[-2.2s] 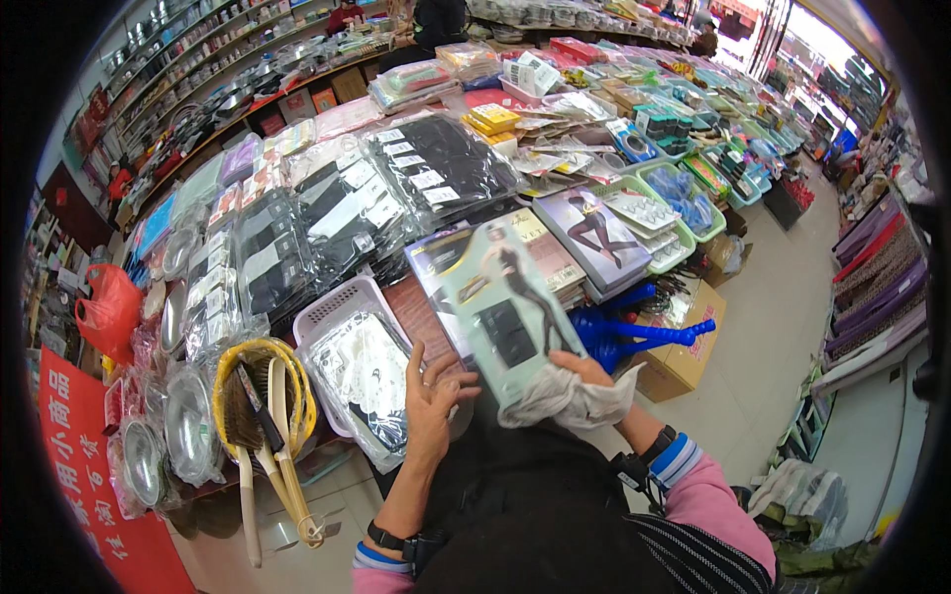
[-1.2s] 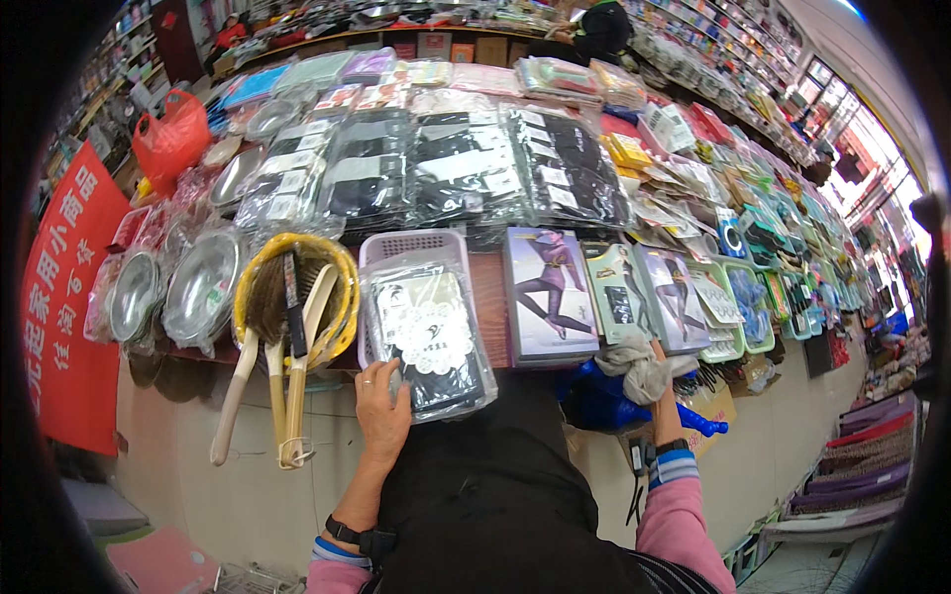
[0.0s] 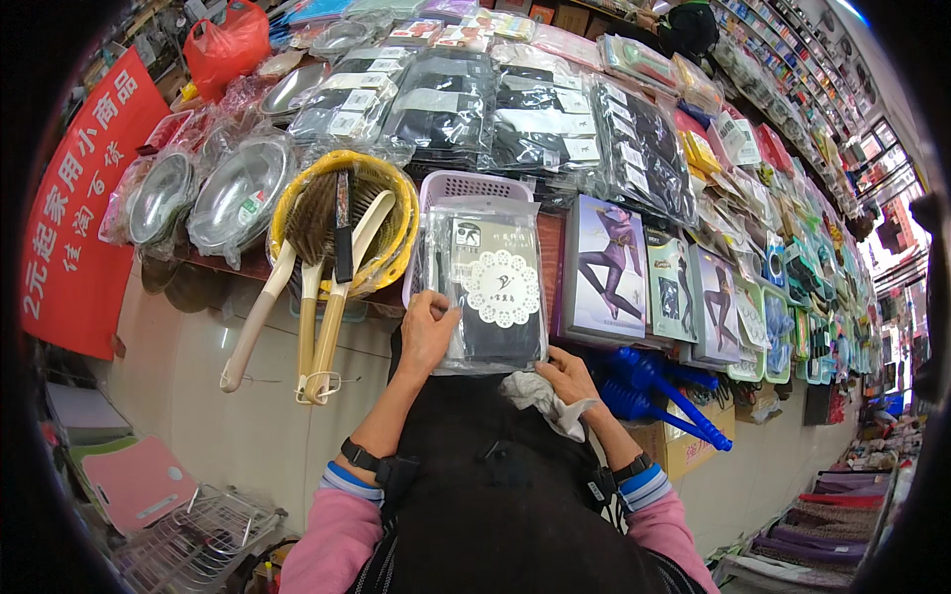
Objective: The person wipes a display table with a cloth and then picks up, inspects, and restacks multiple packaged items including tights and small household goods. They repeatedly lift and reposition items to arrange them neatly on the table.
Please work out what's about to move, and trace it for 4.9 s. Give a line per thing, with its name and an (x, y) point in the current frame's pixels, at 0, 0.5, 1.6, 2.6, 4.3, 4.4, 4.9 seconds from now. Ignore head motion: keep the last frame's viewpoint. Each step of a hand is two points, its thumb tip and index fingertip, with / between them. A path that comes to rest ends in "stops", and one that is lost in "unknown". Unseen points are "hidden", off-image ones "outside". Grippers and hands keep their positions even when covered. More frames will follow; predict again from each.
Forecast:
off-white wiping cloth: (545, 402) (550, 406) (580, 355) (622, 393) (632, 430) (632, 430) (661, 409)
clear tights packet with white doily label: (490, 288) (496, 291) (533, 313) (541, 288) (588, 370) (587, 370) (599, 351)
left hand: (455, 314)/(441, 307) (478, 305)/(479, 286) (505, 346)/(498, 300) (495, 333)/(493, 277) (536, 353)/(556, 333) (534, 354)/(555, 334) (544, 346)/(565, 335)
right hand: (539, 366)/(534, 353) (546, 370)/(540, 354) (581, 388)/(605, 344) (622, 378)/(619, 367) (630, 400)/(626, 380) (630, 400)/(626, 380) (672, 387)/(669, 368)

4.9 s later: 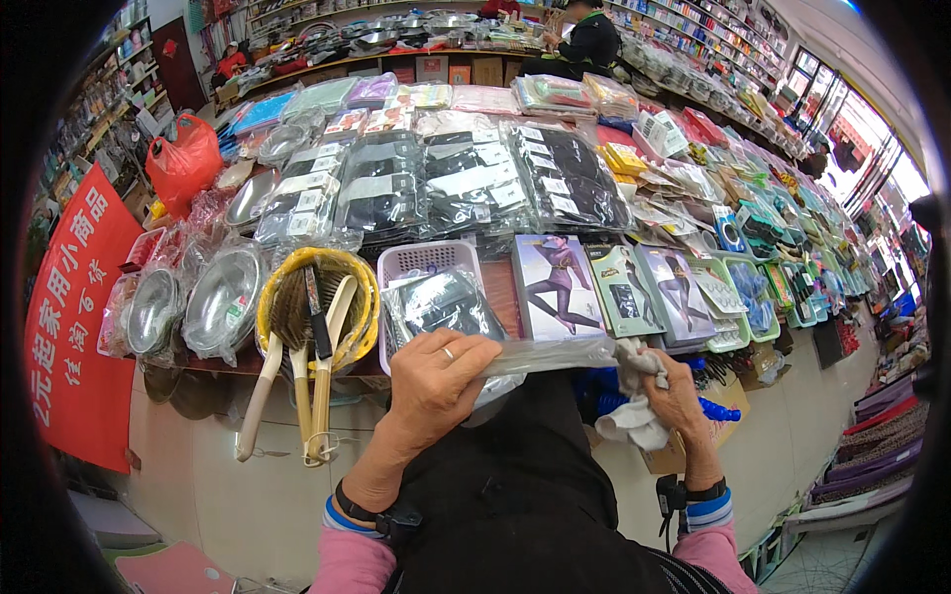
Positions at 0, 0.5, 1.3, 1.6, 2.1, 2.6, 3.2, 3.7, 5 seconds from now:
off-white wiping cloth: (635, 398) (580, 453) (629, 448) (675, 418) (690, 379) (650, 361) (648, 357) (654, 352) (643, 345)
clear tights packet with white doily label: (538, 358) (544, 361) (602, 362) (661, 330) (676, 316) (632, 299) (623, 292) (621, 288) (621, 285)
left hand: (486, 364)/(496, 349) (539, 425)/(545, 409) (544, 383)/(543, 366) (513, 400)/(518, 383) (489, 403)/(495, 388) (490, 404)/(496, 392) (485, 406)/(491, 394) (483, 406)/(491, 396) (476, 406)/(483, 396)
right hand: (638, 375)/(629, 360) (578, 412)/(562, 429) (637, 408)/(619, 417) (687, 384)/(669, 391) (710, 368)/(695, 358) (679, 345)/(652, 340) (663, 340)/(647, 331) (667, 335)/(657, 326) (659, 322)/(642, 320)

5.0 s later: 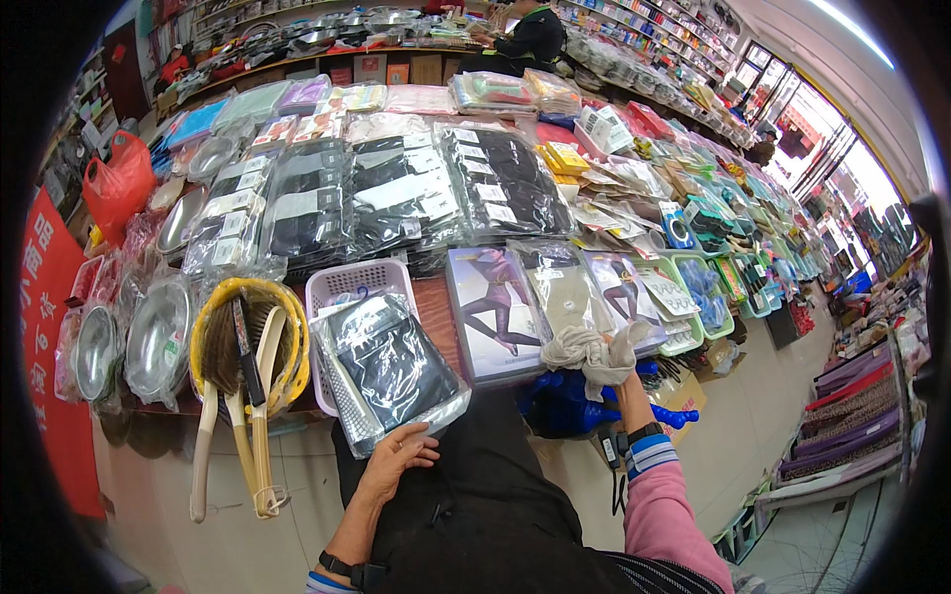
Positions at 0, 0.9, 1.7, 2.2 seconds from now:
off-white wiping cloth: (591, 353) (635, 357) (587, 416) (575, 409)
clear tights packet with white doily label: (565, 293) (615, 276) (567, 308) (562, 299)
right hand: (607, 329)/(589, 328) (646, 311)/(655, 305) (578, 364)/(570, 335) (572, 358)/(564, 323)

